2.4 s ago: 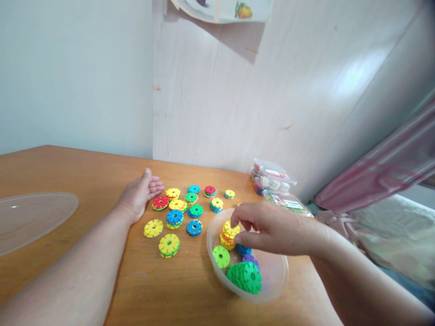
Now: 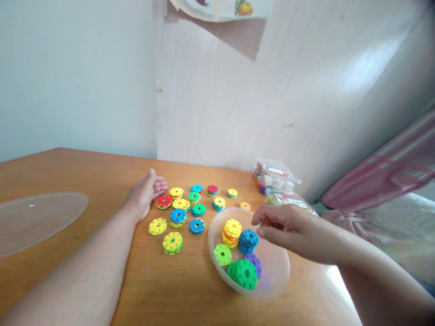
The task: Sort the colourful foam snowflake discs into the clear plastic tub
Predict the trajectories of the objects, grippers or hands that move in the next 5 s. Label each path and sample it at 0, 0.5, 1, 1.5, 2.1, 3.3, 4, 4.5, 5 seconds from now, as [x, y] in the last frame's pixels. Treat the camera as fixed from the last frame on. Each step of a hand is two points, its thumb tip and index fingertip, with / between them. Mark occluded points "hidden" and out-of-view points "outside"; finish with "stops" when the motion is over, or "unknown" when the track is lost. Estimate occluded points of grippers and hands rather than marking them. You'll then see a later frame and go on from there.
right hand: [262, 233]/[257, 232] [253, 210]/[255, 216] [250, 198]/[254, 205] [244, 191]/[247, 197] [250, 191]/[251, 198] [252, 191]/[253, 196] [251, 192]/[251, 197] [249, 195]/[248, 198] [250, 199]/[244, 197]

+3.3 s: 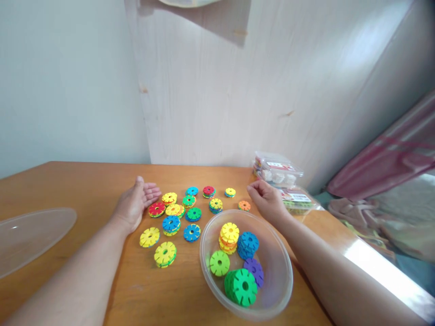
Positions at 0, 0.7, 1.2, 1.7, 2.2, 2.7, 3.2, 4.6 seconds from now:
orange snowflake disc: [244, 206] [244, 206] [244, 206] [244, 206] [244, 203] [244, 200] [236, 214] [226, 229]
right hand: [250, 189]/[251, 194] [248, 191]/[249, 196] [246, 194]/[246, 197] [248, 198]/[243, 196] [240, 208]/[244, 202] [242, 204]/[244, 199] [239, 222]/[236, 208] [242, 207]/[246, 205]

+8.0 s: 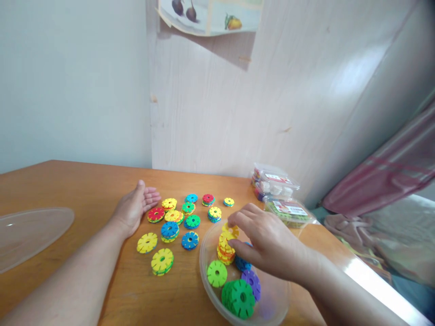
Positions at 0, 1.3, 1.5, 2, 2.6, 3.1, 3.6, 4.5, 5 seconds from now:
yellow snowflake disc: [215, 212] [217, 210] [223, 206] [229, 234] [228, 238] [228, 238] [228, 238] [228, 238] hidden
yellow snowflake disc: [229, 201] [229, 201] [229, 201] [229, 201] [229, 201] [227, 201] [228, 201] [233, 212] [229, 237]
right hand: [234, 240]/[230, 231] [219, 217]/[218, 206] [225, 216]/[223, 203] [237, 244]/[229, 227] [236, 201]/[235, 194] [227, 205]/[231, 201] [230, 207]/[232, 201] [237, 221]/[234, 208] [236, 241]/[236, 229]

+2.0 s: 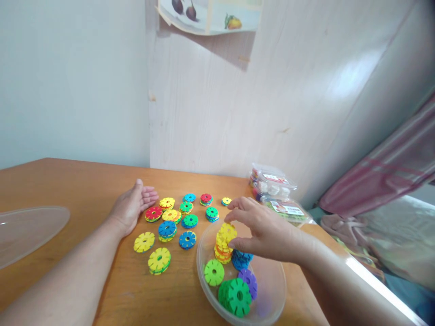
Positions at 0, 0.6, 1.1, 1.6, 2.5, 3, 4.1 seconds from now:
yellow snowflake disc: [226, 200] [226, 200] [225, 201] [226, 201] [231, 212] [226, 237] [227, 235]
right hand: [235, 243]/[226, 226] [234, 200]/[233, 194] [225, 205]/[229, 201] [228, 207]/[230, 201] [235, 221]/[232, 208] [233, 240]/[234, 229] [240, 219]/[240, 212]

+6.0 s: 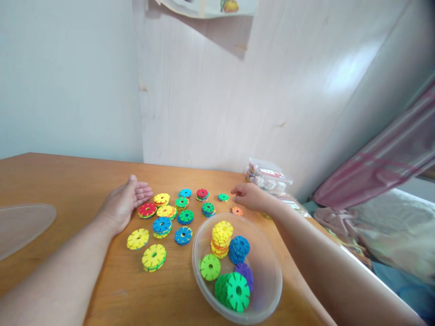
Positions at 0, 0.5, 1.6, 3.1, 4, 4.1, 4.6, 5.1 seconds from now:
green snowflake disc: [223, 197] [222, 197] [241, 292] [234, 290] stops
green snowflake disc: [208, 207] [208, 207] [208, 207] [208, 207] [208, 207] [208, 207] [208, 207] [217, 201]
right hand: [237, 200]/[232, 195] [219, 203]/[224, 199] [252, 281]/[243, 278] [241, 291]/[234, 280] [223, 205]/[223, 202] [217, 205]/[216, 199] [209, 214]/[209, 205] [220, 210]/[214, 199]

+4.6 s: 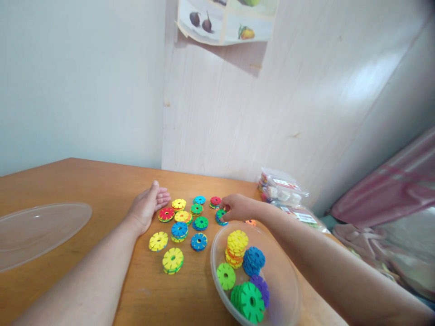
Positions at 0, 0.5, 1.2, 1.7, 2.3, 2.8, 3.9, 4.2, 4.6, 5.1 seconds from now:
green snowflake disc: [222, 215] [232, 209] [228, 274] [228, 274] [228, 274] [228, 274] hidden hidden hidden hidden
green snowflake disc: [200, 222] [200, 222] [200, 222] [200, 222] [201, 222] [216, 220] [230, 274] stops
green snowflake disc: [196, 208] [196, 208] [196, 208] [196, 208] [196, 208] [196, 208] [196, 208] [195, 209] [196, 204] [229, 245]
right hand: [223, 221]/[222, 213] [236, 218]/[229, 207] [238, 265]/[227, 245] [227, 213]/[226, 210] [205, 234]/[206, 220] [222, 231]/[216, 217] [203, 216]/[200, 204] [197, 218]/[197, 205] [199, 212]/[198, 202] [238, 258]/[231, 242]

